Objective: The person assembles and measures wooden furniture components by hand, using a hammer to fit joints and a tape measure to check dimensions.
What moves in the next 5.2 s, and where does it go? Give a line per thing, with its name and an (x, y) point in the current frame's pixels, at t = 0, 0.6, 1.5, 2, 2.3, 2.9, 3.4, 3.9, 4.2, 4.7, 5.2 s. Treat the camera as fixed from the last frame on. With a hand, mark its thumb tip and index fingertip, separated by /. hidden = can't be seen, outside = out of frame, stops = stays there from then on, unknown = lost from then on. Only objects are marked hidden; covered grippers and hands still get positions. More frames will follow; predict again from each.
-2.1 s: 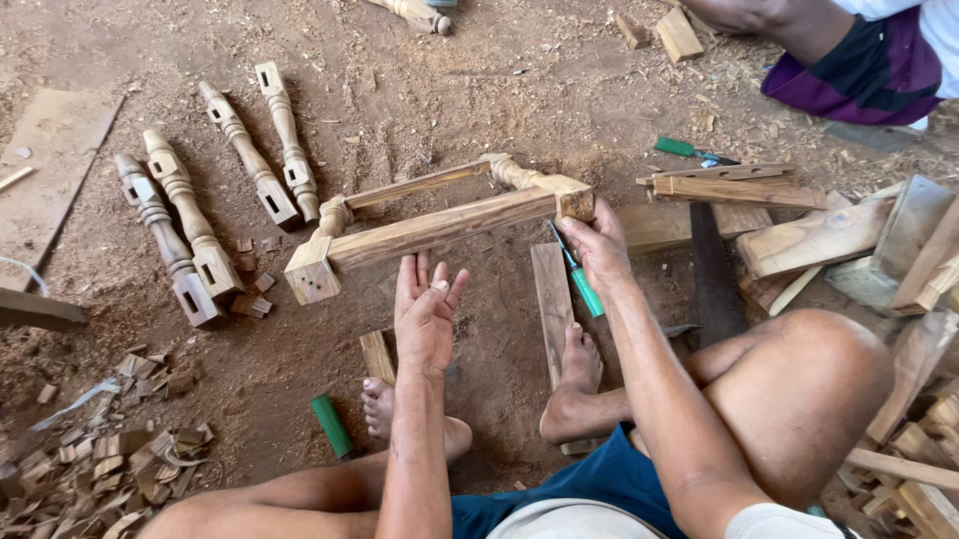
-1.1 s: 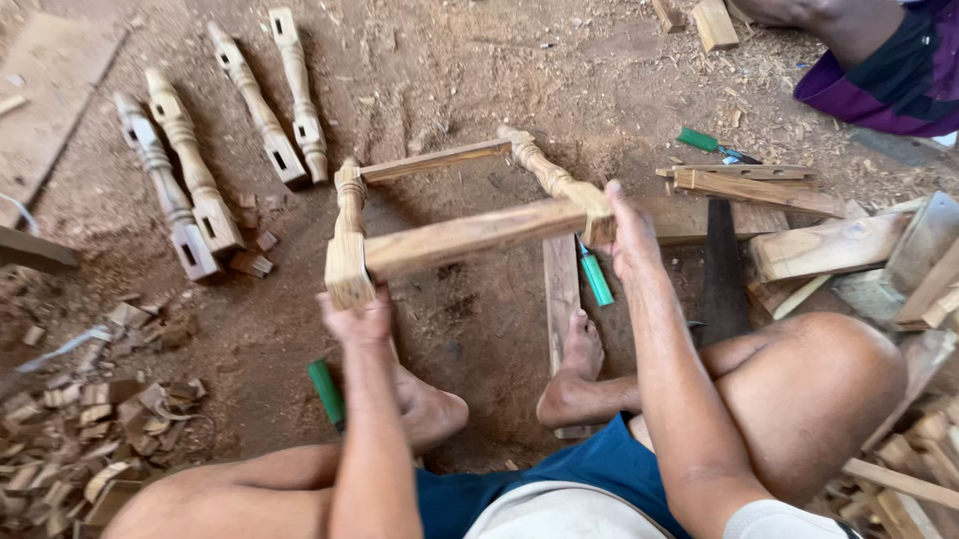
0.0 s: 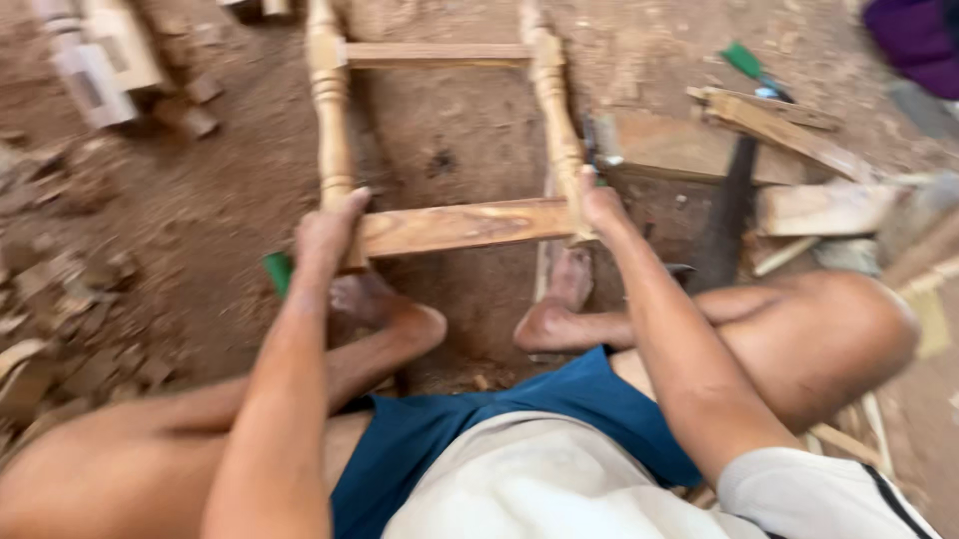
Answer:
wooden frame with two turned legs and two rails: (465, 226) (463, 223) (471, 200) (498, 37) (499, 34) (499, 31) (502, 29) (497, 24) (494, 33) (493, 75) outside
left hand: (361, 187)/(336, 216) (346, 218)/(337, 213) (327, 194)/(309, 193) (258, 49)/outside (271, 55)/outside (271, 46)/outside (268, 47)/outside (243, 44)/outside (253, 60)/outside (260, 72)/(247, 20) outside
right hand: (584, 167)/(590, 203) (564, 176)/(573, 176) (584, 152)/(569, 160) (676, 68)/(685, 35) (677, 54)/(672, 33) (680, 48)/(678, 28) (682, 48)/(679, 29) (671, 41)/(670, 21) (672, 53)/(676, 33) (670, 88)/(676, 61) (686, 7)/outside

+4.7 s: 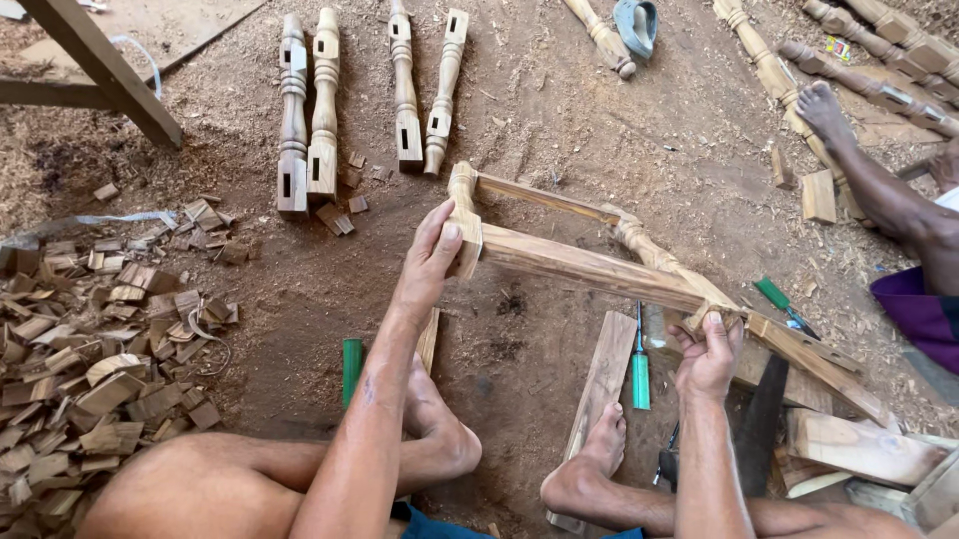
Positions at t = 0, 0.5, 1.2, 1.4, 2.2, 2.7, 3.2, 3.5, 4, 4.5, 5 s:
wooden frame with two turned legs and two rails: (587, 269) (600, 220) (640, 89) (644, 71) (631, 37) (642, 54) (646, 19) (638, 57) (652, 32) (658, 31) (651, 44)
left hand: (453, 227)/(451, 201) (464, 166)/(456, 140) (528, 12)/(517, 21) outside/(514, 5) (495, 66)/(487, 23) outside outside outside outside outside outside
right hand: (716, 315)/(721, 299) (729, 265)/(730, 257) (762, 118)/(769, 133) (766, 99)/(790, 110) (754, 50)/(757, 47) (764, 54)/(763, 50) (767, 60)/(769, 44) (771, 68)/(771, 52) (778, 70)/(777, 58) (781, 66)/(778, 52) (780, 71)/(773, 60)

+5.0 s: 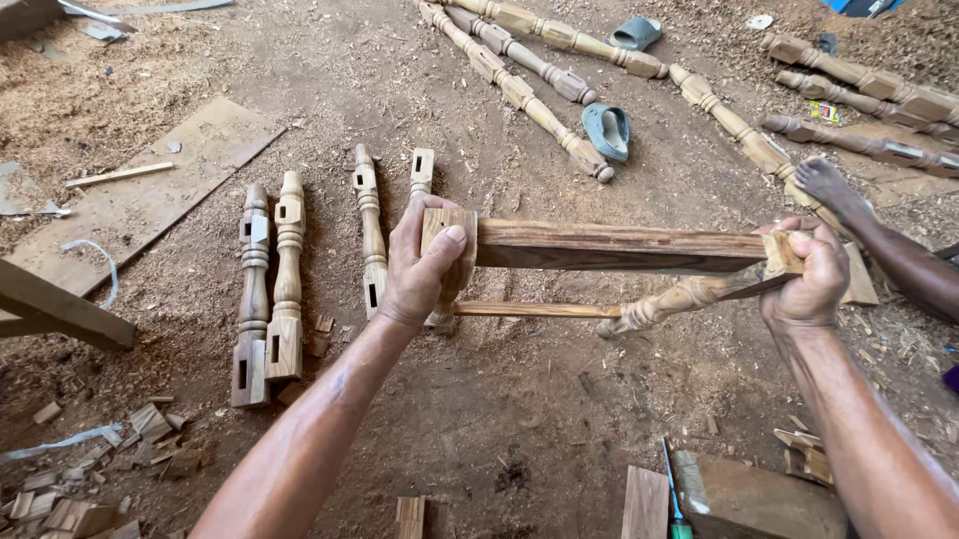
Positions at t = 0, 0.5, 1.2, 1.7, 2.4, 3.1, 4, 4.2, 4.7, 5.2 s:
wooden frame with two turned legs and two rails: (617, 249) (619, 267) outside (537, 505) (586, 419) (631, 423) (626, 424) (625, 424) (624, 441) (579, 424)
left hand: (456, 231)/(454, 218) (458, 256)/(449, 233) (410, 480)/(414, 447) (490, 433)/(471, 346) (628, 370)/(602, 343) (669, 396)/(597, 318) (663, 378)/(604, 325) (663, 376)/(620, 335) (656, 383)/(632, 359) (608, 372)/(592, 348)
right hand: (803, 243)/(789, 228) (800, 268)/(788, 250) outside/(696, 527) (624, 484)/(612, 459) outside outside (758, 516)/(776, 501) (776, 511)/(785, 497) (767, 510)/(763, 477) (719, 528)/(720, 487)

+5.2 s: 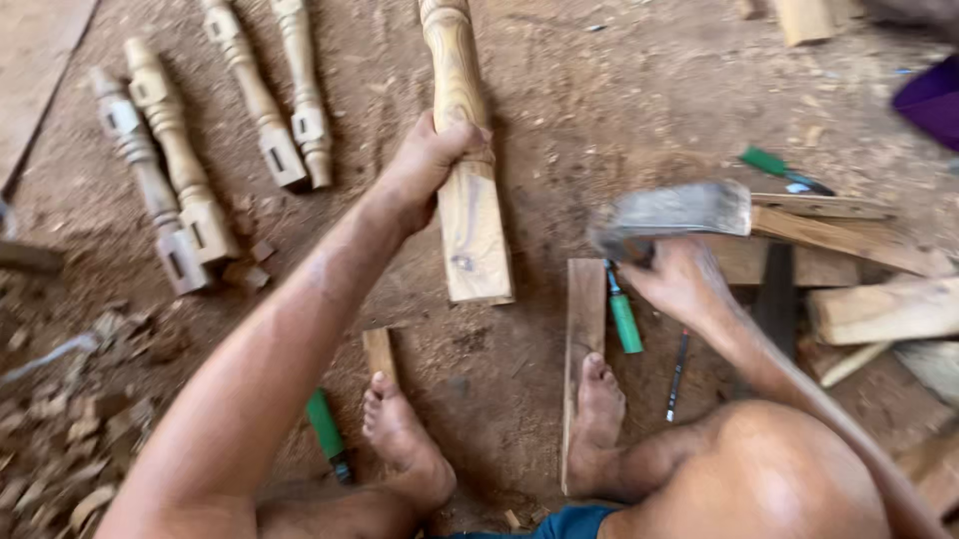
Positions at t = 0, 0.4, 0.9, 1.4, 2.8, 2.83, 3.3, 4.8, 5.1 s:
wooden frame with two turned legs and two rails: (469, 202) (404, 292) (383, 304) (387, 296) (447, 290) (450, 290) (457, 261) (452, 325) (455, 316)
adze-style hammer with dark handle: (667, 240) (628, 337) (618, 318) (653, 316) stops
left hand: (483, 137)/(471, 118) (294, 202)/(295, 169) (268, 234)/(257, 214) (275, 221)/(259, 208) (344, 222)/(345, 218) (346, 221)/(347, 216) (356, 191)/(365, 206) (359, 315)/(354, 296) (364, 305)/(360, 294)
right hand: (624, 267)/(626, 233) (620, 356)/(637, 350) (623, 344)/(639, 338) (509, 295)/(520, 271) (596, 253)/(593, 244) (599, 252)/(595, 244) (633, 241)/(628, 222) (563, 331)/(572, 304) (570, 306)/(575, 299)

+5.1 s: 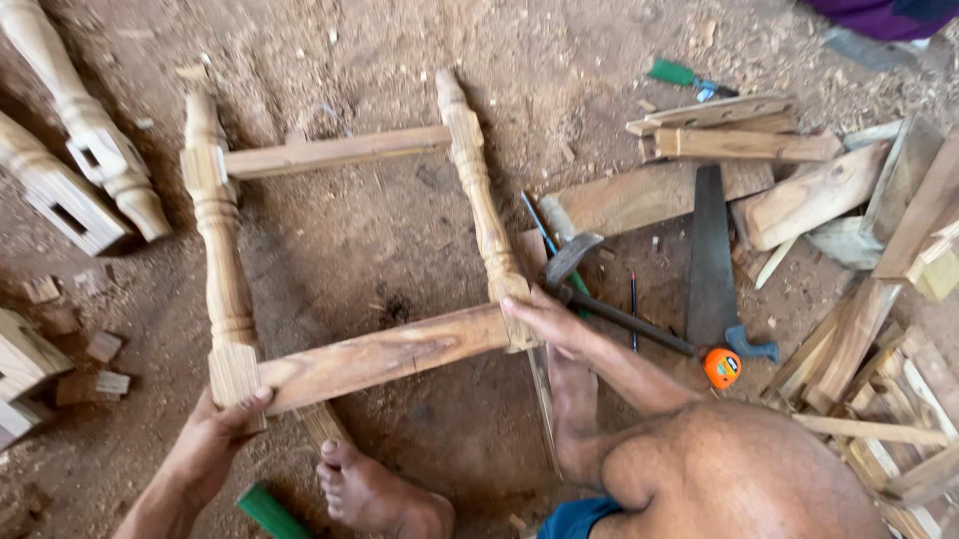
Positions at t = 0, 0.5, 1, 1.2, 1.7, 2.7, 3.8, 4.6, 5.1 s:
wooden frame with two turned legs and two rails: (382, 356) (378, 344) (327, 227) (294, 164) (273, 53) outside outside outside outside
left hand: (263, 391)/(253, 374) (240, 396)/(194, 358) (59, 333)/(12, 264) outside outside outside outside outside outside
right hand: (504, 301)/(503, 286) (516, 303)/(518, 266) (587, 218)/(581, 146) (583, 146)/(577, 79) (543, 40)/(535, 15) outside (504, 8)/outside (514, 9)/outside (528, 5)/outside

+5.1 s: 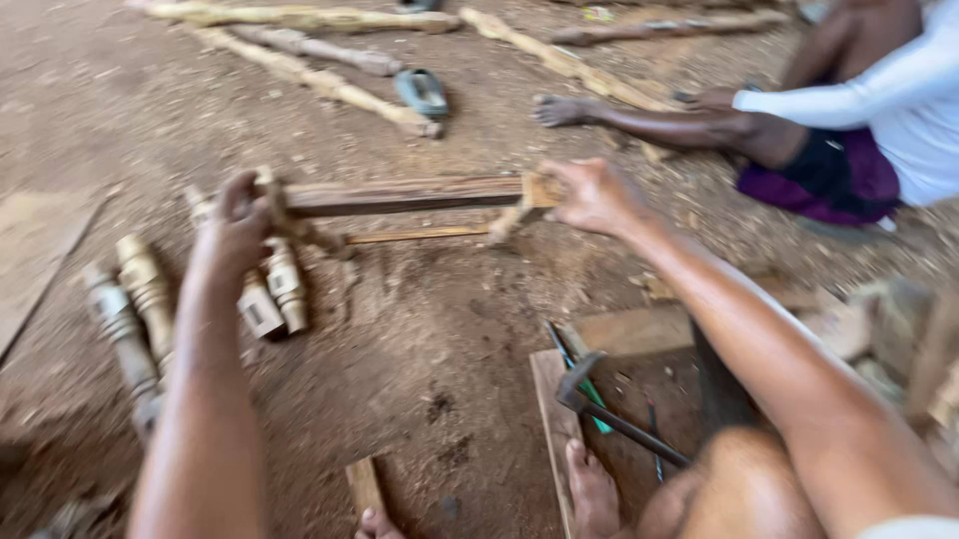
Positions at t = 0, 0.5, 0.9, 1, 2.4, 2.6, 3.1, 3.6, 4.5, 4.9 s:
wooden frame with two turned legs and two rails: (405, 196) (398, 191) (398, 195) (398, 195) (394, 223) stops
left hand: (268, 207)/(256, 180) (252, 201)/(232, 163) (276, 241)/(244, 184) (277, 247)/(240, 186) (290, 267)/(277, 215) (294, 266)/(278, 218) stops
right hand: (551, 216)/(543, 173) (542, 211)/(537, 158) (535, 218)/(532, 173) (534, 220)/(526, 176) (559, 246)/(541, 199) (544, 243)/(538, 197) (546, 243)/(544, 205) (548, 252)/(534, 197) (554, 247)/(541, 199) (546, 251)/(539, 199)

